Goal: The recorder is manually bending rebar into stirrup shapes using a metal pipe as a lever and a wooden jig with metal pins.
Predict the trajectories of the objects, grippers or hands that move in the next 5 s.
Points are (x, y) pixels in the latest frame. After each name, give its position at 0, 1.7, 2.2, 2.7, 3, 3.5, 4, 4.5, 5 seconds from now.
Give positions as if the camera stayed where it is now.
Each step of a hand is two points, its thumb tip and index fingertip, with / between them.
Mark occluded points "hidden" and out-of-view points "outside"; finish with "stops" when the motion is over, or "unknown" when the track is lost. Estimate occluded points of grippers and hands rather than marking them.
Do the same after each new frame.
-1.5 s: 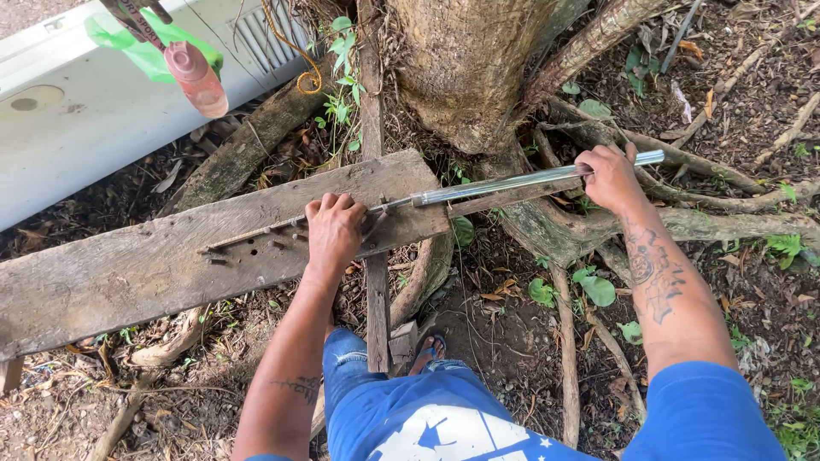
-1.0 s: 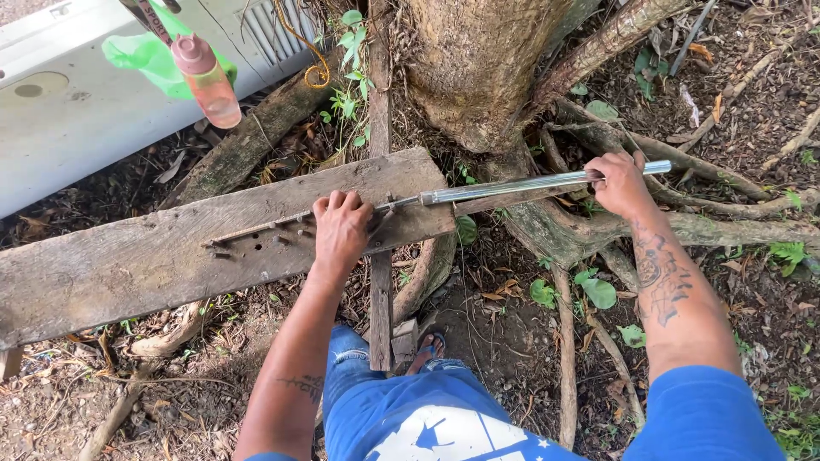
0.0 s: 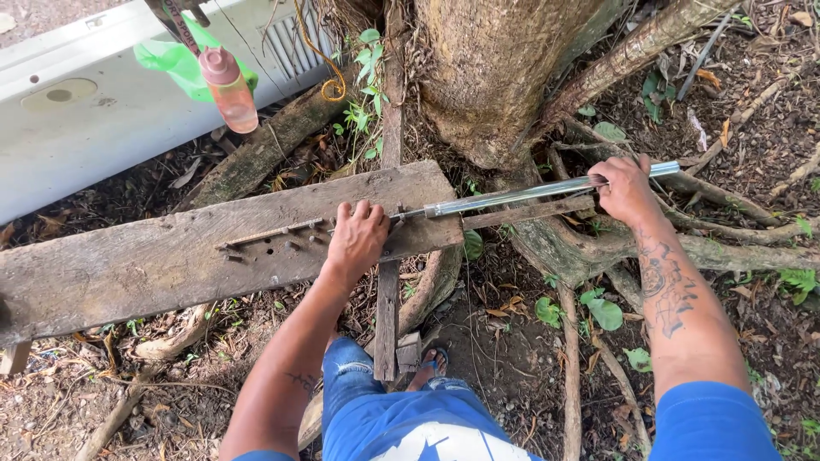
shiny metal pipe: (551, 190) (552, 205) (548, 197) (545, 190) (543, 186) (532, 205) (533, 211) stops
short rebar piece: (409, 214) (402, 212) (397, 210) (392, 208) (388, 207) (373, 212) (390, 217) stops
left hand: (374, 229)/(381, 217) (388, 230)/(388, 218) (431, 193)/(429, 191) (408, 189)/(409, 186) (368, 224)/(373, 211) (333, 239)/(337, 188) (354, 233)/(344, 171) (358, 235)/(356, 166) (358, 240)/(360, 170)
right hand: (605, 187)/(593, 184) (600, 207)/(590, 200) (398, 160)/(399, 156) (414, 146)/(422, 146) (597, 181)/(617, 183) (618, 210)/(632, 209) (620, 215)/(630, 213) (617, 212)/(628, 212) (625, 218)/(633, 227)

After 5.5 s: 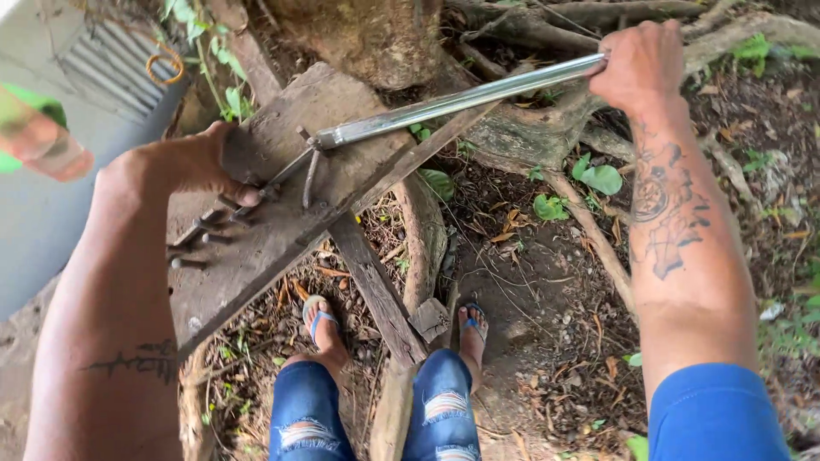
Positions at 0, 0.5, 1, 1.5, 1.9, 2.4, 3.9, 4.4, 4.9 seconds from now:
shiny metal pipe: (468, 99) (476, 122) (490, 143) (469, 213) (457, 228) (441, 254) (349, 289) (322, 290) (319, 296)
short rebar piece: (290, 169) (295, 151) (311, 136) (307, 170) (293, 178) (282, 187) (244, 192) stops
left hand: (255, 206)/(233, 120) (261, 187)/(258, 88) (272, 171)/(270, 75) (278, 202)/(273, 111) (265, 214)/(254, 121) (251, 223)/(243, 136) (334, 410)/(317, 423) outside (312, 402)/(305, 370)
right hand: (597, 63)/(609, 67) (616, 127)/(626, 136) (632, 186)/(642, 190) (582, 279)/(597, 266) (552, 301)/(570, 302) (529, 343)/(548, 346) unknown

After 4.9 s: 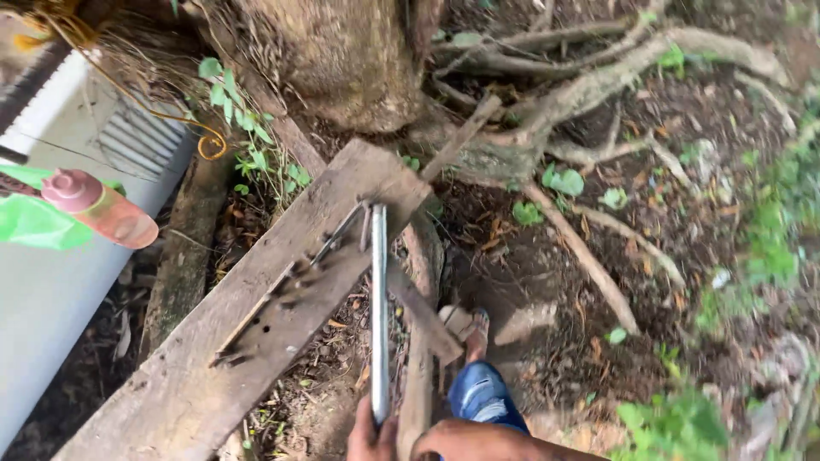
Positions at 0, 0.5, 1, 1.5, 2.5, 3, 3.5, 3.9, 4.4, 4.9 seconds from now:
shiny metal pipe: (379, 314) (362, 358) (357, 352) (371, 357) (378, 348) (379, 350) (396, 351) (384, 348) (372, 292) (488, 98)
short rebar piece: (345, 224) (345, 224) (333, 203) (326, 197) (300, 153) (314, 194) (315, 191) (324, 189) (323, 185) (336, 181)
left hand: (391, 417)/(378, 387) (401, 429)/(386, 428) (400, 430)/(389, 431) (417, 443)/(397, 436) (418, 432)/(397, 426) (414, 441)/(394, 434) (427, 439)/(410, 431) (419, 440)/(401, 433) (410, 381)/(395, 374) (327, 235)/(316, 191)
right hand: outside/(419, 446) (392, 188)/(389, 182) (364, 187)/(360, 184) (362, 178)/(359, 176) (307, 170)/(300, 166) (296, 234)/(291, 234) (324, 155)/(318, 159) (356, 167)/(350, 162) (391, 281)/(381, 272) (480, 127)/(480, 133)

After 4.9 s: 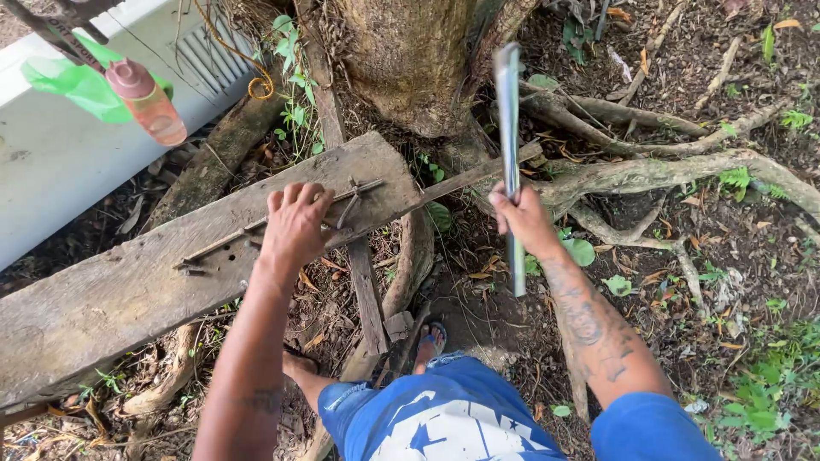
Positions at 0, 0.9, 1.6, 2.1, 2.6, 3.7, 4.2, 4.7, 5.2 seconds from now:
shiny metal pipe: (511, 173) (510, 200) (505, 170) (490, 163) (489, 169) (494, 173) (495, 176) (481, 186) (479, 195)
left hand: (328, 233)/(333, 194) (343, 214)/(343, 197) (339, 203)/(344, 201) (341, 202)/(347, 198) (335, 237)/(331, 207) (340, 237)/(335, 200) (340, 235)/(335, 202) (338, 238)/(335, 205) (337, 225)/(335, 195)
right hand: (494, 195)/(494, 199) (493, 209)/(494, 195) (486, 182)/(479, 173) (477, 176)/(460, 161) (482, 174)/(461, 164) (486, 175)/(464, 170) (542, 175)/(547, 172) (565, 174)/(573, 179) (570, 230)/(573, 228)

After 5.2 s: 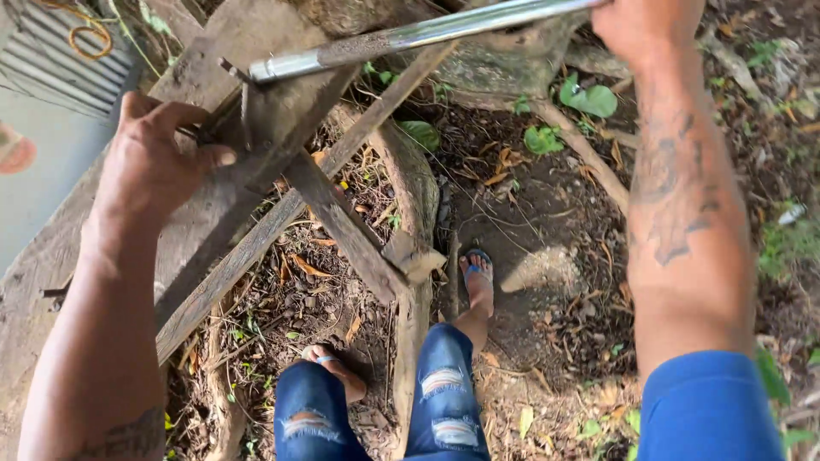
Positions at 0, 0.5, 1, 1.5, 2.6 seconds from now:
shiny metal pipe: (442, 28) (447, 83) (449, 105) (443, 104) (428, 180)
short rebar piece: (220, 111) (219, 100) (202, 104) stops
left hand: (231, 160)/(200, 111) (231, 160)/(200, 112) (218, 167)/(181, 110) (217, 173)/(190, 117) (218, 168)/(185, 107)
right hand: (609, 11)/(614, 6) (613, 75)/(611, 76) (600, 113)/(620, 115) (581, 125)/(590, 111) (537, 268)/(563, 279)

